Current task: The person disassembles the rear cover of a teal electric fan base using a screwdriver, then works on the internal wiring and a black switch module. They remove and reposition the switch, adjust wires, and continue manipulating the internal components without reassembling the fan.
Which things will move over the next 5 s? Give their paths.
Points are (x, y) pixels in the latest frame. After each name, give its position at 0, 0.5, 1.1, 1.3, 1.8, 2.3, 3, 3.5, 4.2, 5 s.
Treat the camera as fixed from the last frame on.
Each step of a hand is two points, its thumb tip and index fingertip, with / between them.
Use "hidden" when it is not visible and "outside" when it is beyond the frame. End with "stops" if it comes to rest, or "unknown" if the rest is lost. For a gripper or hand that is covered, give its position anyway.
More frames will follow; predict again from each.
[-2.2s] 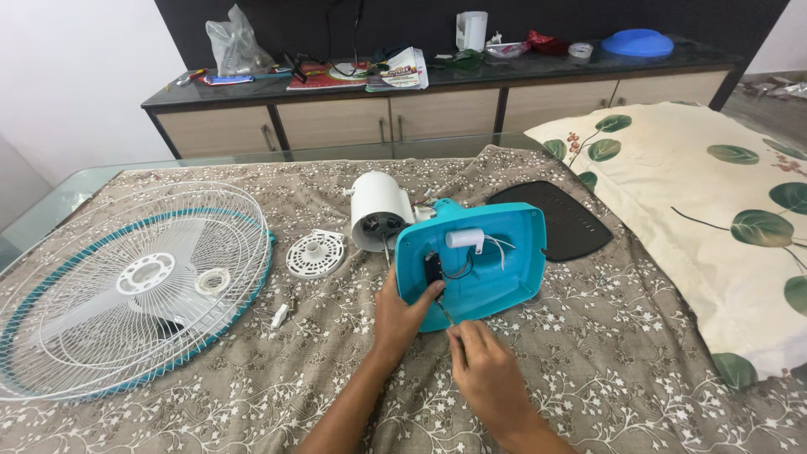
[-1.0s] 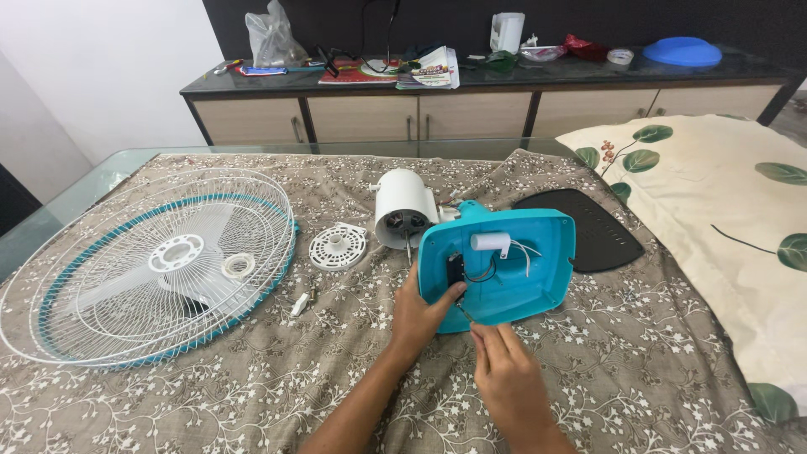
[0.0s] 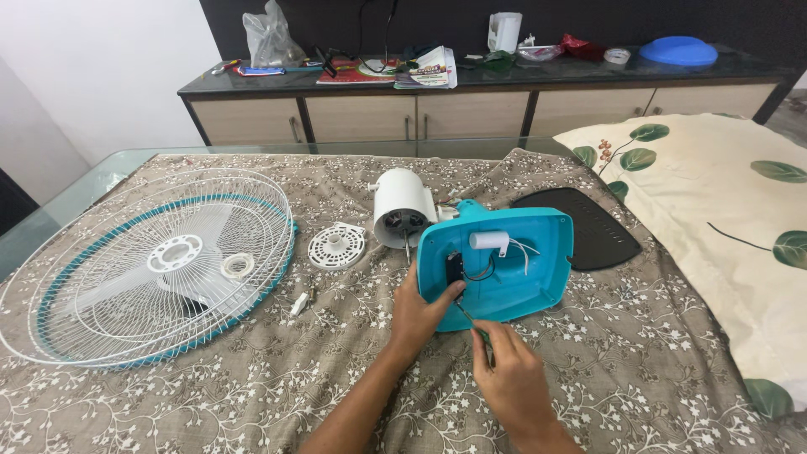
green-handled screwdriver: (475, 325) (473, 327) (477, 328) (473, 329) (475, 325) (477, 329) (479, 328) (478, 324) (483, 328) (497, 325)
left hand: (464, 284)/(440, 252) (464, 285)/(440, 254) (464, 285)/(440, 253) (464, 286)/(441, 255) (465, 285)/(441, 256) (464, 285)/(440, 254) (464, 286)/(440, 257) (439, 286)/(428, 276) (458, 312)/(459, 301) (467, 310)/(459, 306)
right hand: (474, 337)/(479, 325) (470, 346)/(468, 334) (472, 336)/(480, 324) (471, 345)/(472, 334) (472, 342)/(479, 327) (475, 338)/(479, 326) (478, 332)/(484, 319) (478, 338)/(480, 326) (489, 343)/(480, 330) (500, 337)/(502, 315)

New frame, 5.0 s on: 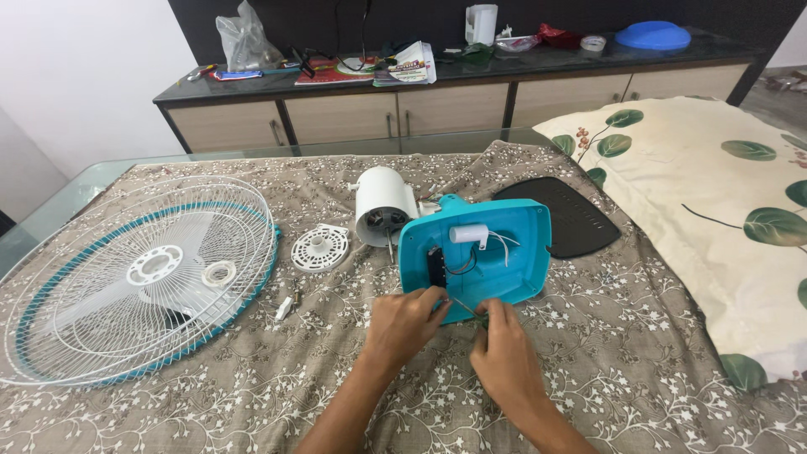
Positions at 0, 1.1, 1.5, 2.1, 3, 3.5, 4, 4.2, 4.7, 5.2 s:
green-handled screwdriver: (479, 317) (580, 291) (669, 297) (657, 303) (658, 301) (663, 296) (505, 287) (485, 288) (468, 293) (473, 288)
left hand: (448, 303)/(440, 300) (467, 314)/(474, 287) (464, 313)/(471, 294) (461, 308)/(467, 294) (442, 292)/(441, 284) (439, 290)/(437, 283) (439, 287)/(425, 270) stops
right hand: (483, 328)/(483, 306) (565, 300)/(566, 289) (648, 307)/(654, 300) (642, 313)/(644, 303) (644, 309)/(652, 302) (639, 296)/(652, 293) (501, 295)/(506, 285) (481, 292)/(485, 281) (466, 301)/(466, 285) (468, 294)/(469, 279)

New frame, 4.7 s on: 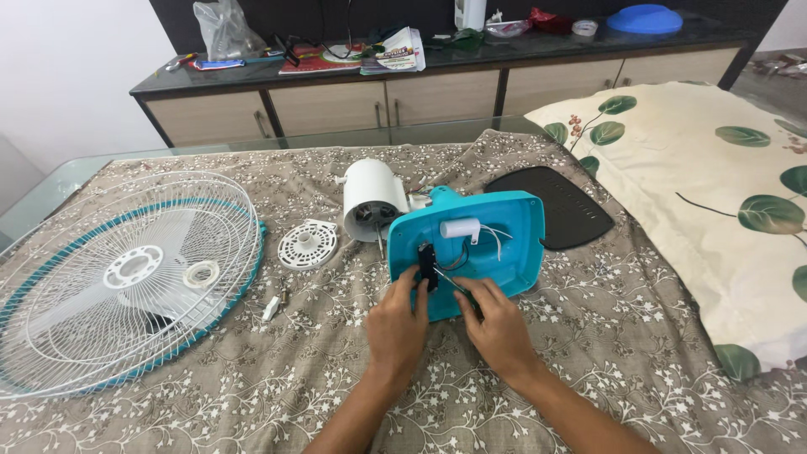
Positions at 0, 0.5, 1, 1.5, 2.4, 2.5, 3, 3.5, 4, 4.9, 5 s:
green-handled screwdriver: (459, 289) (464, 283) (469, 280) (466, 288) (453, 304) (454, 305) (483, 284) (465, 292) (468, 296) (462, 296) (460, 295)
right hand: (457, 297)/(456, 281) (459, 290)/(460, 275) (464, 287)/(465, 274) (448, 281)/(451, 266) (457, 289)/(449, 274) (457, 288)/(452, 275) (476, 286)/(479, 280) (452, 280)/(453, 270) (470, 290)/(455, 273) (460, 285)/(453, 270) (463, 285)/(452, 270)

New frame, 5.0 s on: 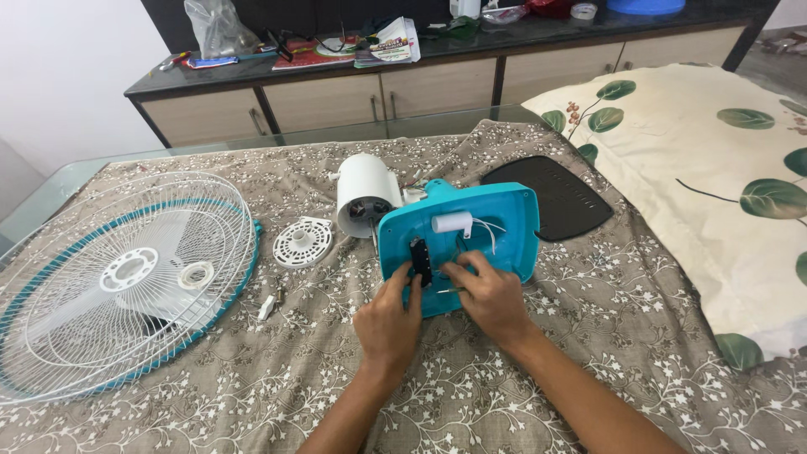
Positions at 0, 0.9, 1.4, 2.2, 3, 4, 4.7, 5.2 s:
green-handled screwdriver: (454, 290) (456, 292) (458, 294) (482, 298) (519, 273) (522, 274) (524, 274) (532, 273)
left hand: (417, 278)/(407, 265) (418, 280)/(408, 266) (418, 280)/(408, 266) (416, 279)/(407, 266) (420, 277)/(411, 274) (494, 256)/(486, 245) (497, 235)/(494, 249) (503, 242)/(498, 245)
right hand: (457, 279)/(444, 265) (455, 281)/(442, 268) (458, 285)/(444, 272) (464, 281)/(460, 272) (495, 252)/(504, 252) (498, 262)/(502, 252) (513, 258)/(521, 262) (520, 260)/(523, 256)

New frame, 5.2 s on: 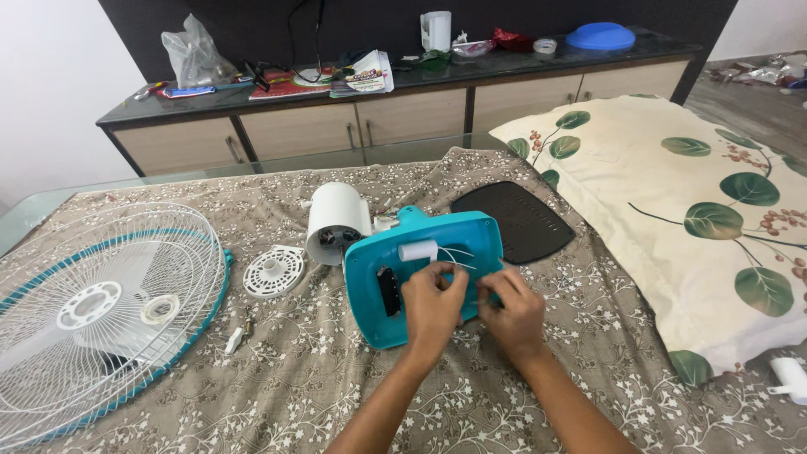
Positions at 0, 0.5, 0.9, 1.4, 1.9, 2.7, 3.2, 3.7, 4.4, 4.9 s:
green-handled screwdriver: (493, 298) (490, 276) (491, 286) (478, 303) (501, 287) (489, 292) (501, 277) (499, 273) (487, 296) (505, 277)
right hand: (482, 285)/(484, 282) (478, 268)/(481, 257) (473, 279)/(477, 271) (470, 292)/(476, 281) (476, 278)/(474, 274) (471, 284)/(470, 271) (469, 273)/(465, 268) (465, 278)/(466, 279) (471, 286)/(472, 275) (479, 279)/(475, 285)

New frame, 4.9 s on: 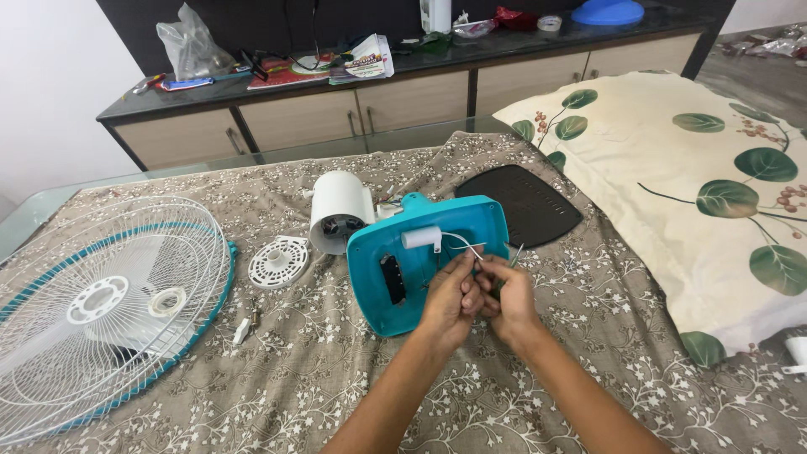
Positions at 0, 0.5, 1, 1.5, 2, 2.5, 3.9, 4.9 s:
green-handled screwdriver: (514, 260) (519, 256) (493, 288) (516, 260) (522, 258) (524, 256) (453, 273) (455, 263)
left hand: (466, 253)/(479, 252) (467, 257)/(479, 252) (466, 255)/(475, 251) (467, 251)/(477, 251) (473, 252)/(481, 259) (484, 263)/(491, 276) (420, 247)/(403, 208) (413, 242)/(405, 203)
right hand: (488, 263)/(484, 269) (484, 259)/(494, 270) (486, 275)/(485, 273) (487, 257)/(482, 263) (488, 256)/(486, 265) (499, 245)/(497, 248) (450, 278)/(452, 266) (450, 265)/(451, 259)

